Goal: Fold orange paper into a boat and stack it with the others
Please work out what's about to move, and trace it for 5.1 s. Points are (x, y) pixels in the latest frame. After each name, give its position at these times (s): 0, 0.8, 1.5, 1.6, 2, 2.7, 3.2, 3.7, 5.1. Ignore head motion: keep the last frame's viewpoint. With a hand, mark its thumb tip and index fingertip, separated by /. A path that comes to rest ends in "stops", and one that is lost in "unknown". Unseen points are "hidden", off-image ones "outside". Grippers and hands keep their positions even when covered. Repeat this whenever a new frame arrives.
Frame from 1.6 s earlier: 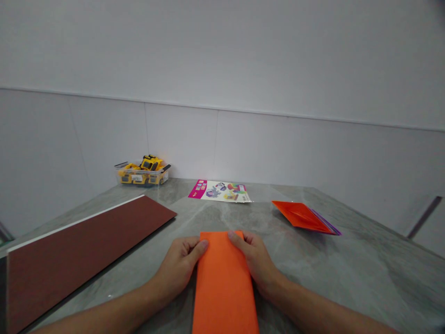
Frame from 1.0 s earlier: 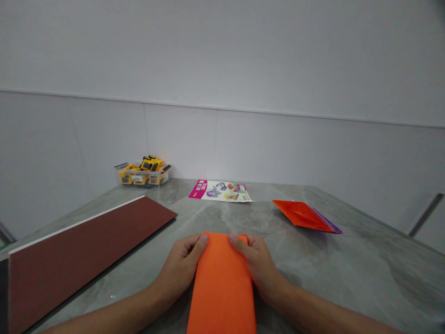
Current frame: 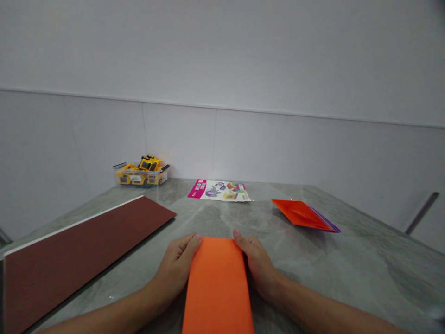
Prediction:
folded orange paper sheet: (218, 286) (204, 283) (206, 281) (205, 280) (205, 280) (203, 271) (200, 263) (209, 250) (207, 237)
left hand: (205, 234)/(198, 258) (198, 230)/(195, 250) (197, 229)/(195, 249) (197, 229)/(194, 250) (195, 230)/(193, 251) (187, 224)/(186, 243) (185, 221)/(187, 235) (203, 228)/(204, 233) (200, 225)/(204, 235)
right hand: (231, 231)/(238, 260) (221, 248)/(227, 298) (220, 256)/(229, 300) (225, 247)/(232, 289) (218, 260)/(223, 294) (214, 267)/(213, 285) (212, 281)/(205, 286) (218, 259)/(211, 260) (221, 255)/(215, 266)

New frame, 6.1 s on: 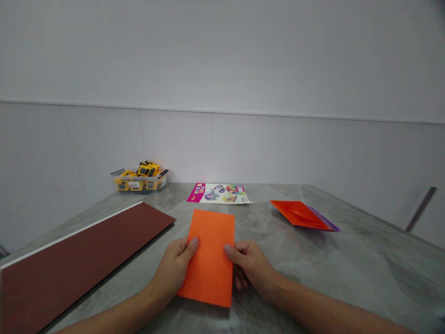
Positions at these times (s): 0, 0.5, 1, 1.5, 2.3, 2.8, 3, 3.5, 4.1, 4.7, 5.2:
folded orange paper sheet: (209, 256) (215, 270) (213, 283) (211, 283) (210, 280) (208, 306) (216, 321) (212, 297) (204, 303) (205, 293) (217, 266)
left hand: (206, 238)/(208, 253) (212, 247)/(212, 265) (210, 247)/(215, 259) (210, 247)/(215, 257) (207, 242)/(214, 249) (219, 259)/(215, 279) (221, 270)/(221, 285) (211, 250)/(204, 267) (190, 237)/(187, 255) (183, 230)/(181, 246) (203, 237)/(203, 246)
right hand: (222, 244)/(228, 269) (228, 236)/(232, 256) (232, 233)/(237, 258) (230, 234)/(238, 264) (230, 240)/(236, 275) (220, 266)/(234, 299) (213, 284)/(240, 307) (206, 272)/(232, 290) (215, 278)/(234, 289) (217, 270)/(229, 294) (233, 233)/(244, 250)

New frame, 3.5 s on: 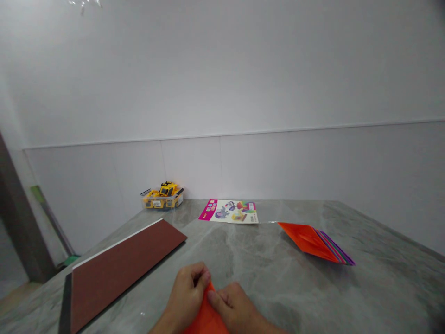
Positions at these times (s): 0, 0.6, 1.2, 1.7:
folded orange paper sheet: (207, 317) (201, 321) (202, 312) (215, 288)
left hand: (209, 272)/(203, 288) (193, 259)/(190, 275) (188, 252)/(186, 266) (204, 259)/(205, 267)
right hand: (204, 293)/(227, 313) (212, 300)/(227, 313) (213, 292)/(224, 317) (231, 258)/(242, 275)

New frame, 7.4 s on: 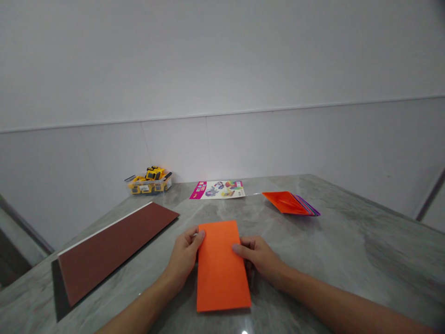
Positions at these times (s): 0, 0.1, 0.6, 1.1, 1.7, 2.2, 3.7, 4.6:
folded orange paper sheet: (221, 263) (222, 266) (220, 287) (216, 284) (220, 257) (219, 240) (232, 241) (232, 244)
left hand: (209, 232)/(211, 233) (211, 233)/(214, 237) (217, 240)/(216, 252) (210, 233)/(216, 243) (216, 237)/(223, 242) (212, 235)/(221, 235) (218, 248)/(228, 249) (228, 250)/(227, 262)
right hand: (230, 248)/(232, 262) (230, 249)/(232, 262) (232, 243)/(241, 263) (230, 252)/(234, 269) (232, 246)/(235, 259) (233, 235)/(227, 242) (230, 249)/(231, 258) (231, 246)/(228, 258)

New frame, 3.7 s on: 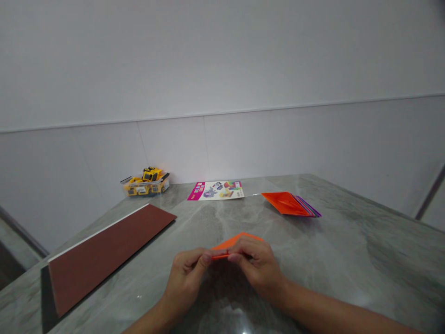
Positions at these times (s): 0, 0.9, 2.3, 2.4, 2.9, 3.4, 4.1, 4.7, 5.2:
folded orange paper sheet: (229, 245) (230, 248) (224, 246) (225, 248) (193, 254) (224, 251) (186, 246) (185, 249) (183, 243)
left hand: (215, 252)/(226, 253) (226, 255)/(225, 268) (215, 251)/(219, 255) (220, 254)/(227, 254) (223, 255)/(231, 254) (218, 252)/(227, 261) (217, 253)/(226, 264) (219, 253)/(227, 263) (216, 254)/(224, 261)
right hand: (228, 253)/(229, 263) (228, 250)/(226, 263) (234, 244)/(232, 254) (236, 245)/(233, 254) (234, 245)/(230, 256) (231, 249)/(229, 258) (230, 251)/(230, 259) stops

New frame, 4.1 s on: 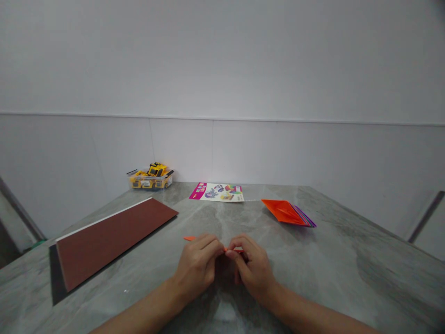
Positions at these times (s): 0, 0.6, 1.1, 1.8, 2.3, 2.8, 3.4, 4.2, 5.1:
left hand: (219, 248)/(226, 259) (221, 248)/(227, 258) (218, 249)/(225, 256) (217, 249)/(222, 258) (216, 253)/(220, 263) (217, 252)/(221, 262) (217, 258)/(224, 268) (215, 254)/(220, 264) (218, 255)/(222, 269)
right hand: (231, 248)/(230, 255) (229, 249)/(230, 254) (229, 249)/(230, 254) (229, 251)/(230, 256) (227, 256)/(229, 261) (229, 260)/(228, 261) (230, 259)/(231, 269) (228, 266)/(227, 265) (230, 261)/(229, 271)

